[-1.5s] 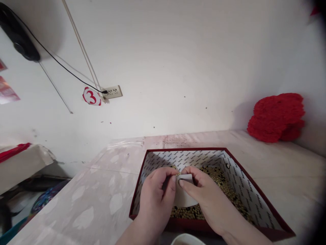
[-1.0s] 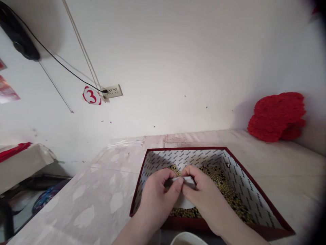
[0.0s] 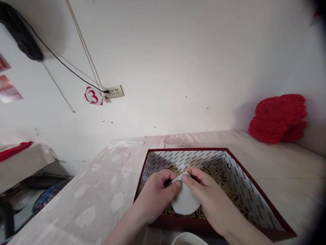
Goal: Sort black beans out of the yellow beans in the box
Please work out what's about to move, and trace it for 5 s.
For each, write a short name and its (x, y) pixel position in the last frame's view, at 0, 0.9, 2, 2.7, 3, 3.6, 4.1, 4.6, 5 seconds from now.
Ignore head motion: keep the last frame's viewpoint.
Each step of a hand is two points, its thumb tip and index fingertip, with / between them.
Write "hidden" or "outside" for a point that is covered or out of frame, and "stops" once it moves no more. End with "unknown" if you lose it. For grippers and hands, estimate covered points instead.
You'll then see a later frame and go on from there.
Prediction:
small white fabric pouch: (184, 195) (183, 193) (184, 190) (185, 189) (185, 190) (185, 188) stops
left hand: (181, 182)/(176, 189) (178, 175)/(176, 188) (175, 177)/(177, 178) (178, 177)/(182, 175) (177, 178)/(181, 178) (177, 176)/(181, 175) (177, 177)/(182, 180) stops
right hand: (183, 176)/(183, 183) (183, 174)/(179, 176) (182, 179)/(175, 169) (184, 176)/(177, 170) (184, 174)/(177, 171) (185, 173)/(176, 170) (185, 172)/(177, 173) (182, 174)/(184, 189) (183, 174)/(184, 189)

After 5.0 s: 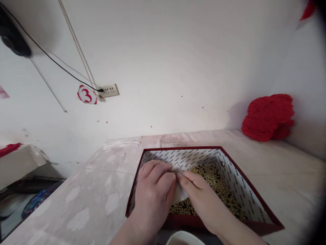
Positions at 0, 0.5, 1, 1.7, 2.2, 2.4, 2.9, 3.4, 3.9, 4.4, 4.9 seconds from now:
small white fabric pouch: (179, 186) (178, 186) (178, 186) (180, 186) (177, 184) (179, 184) (181, 185) (181, 185) (180, 184) (183, 177) (180, 177)
left hand: (171, 175)/(177, 179) (171, 175)/(176, 178) (171, 175)/(176, 177) (173, 176)/(178, 178) (170, 173)/(175, 175) (173, 176)/(178, 175) (175, 177)/(180, 177) (176, 179)/(181, 174) (174, 176)/(179, 171) (181, 182)/(185, 172) (173, 177)/(177, 180)
right hand: (178, 173)/(179, 188) (177, 173)/(180, 189) (177, 173)/(181, 190) (178, 171)/(174, 184) (179, 171)/(177, 185) (179, 171)/(177, 183) (179, 171)/(174, 180) (181, 169)/(174, 174) (180, 170)/(176, 177) (182, 167)/(177, 168) (183, 168)/(177, 170)

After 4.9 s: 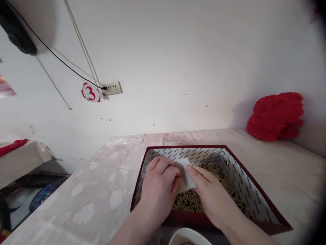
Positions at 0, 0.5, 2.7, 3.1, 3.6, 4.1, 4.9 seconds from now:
small white fabric pouch: (184, 174) (185, 173) (186, 169) (187, 177) (184, 177) (180, 174) (190, 165)
left hand: (177, 174)/(181, 177) (176, 173)/(180, 176) (166, 170)/(166, 173) (178, 175)/(180, 181) (175, 174)/(176, 182) (178, 191)/(181, 197) (170, 194)/(173, 194)
right hand: (187, 166)/(181, 167) (188, 162)/(182, 161) (195, 158)/(188, 156) (187, 164)/(185, 167) (183, 167)/(180, 166) (185, 164)/(184, 164) (197, 159)/(194, 155)

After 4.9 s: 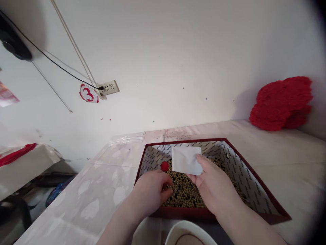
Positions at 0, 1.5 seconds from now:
left hand: (169, 189)/(172, 189) (163, 180)/(167, 180)
right hand: (194, 154)/(191, 150) (191, 156)/(185, 153)

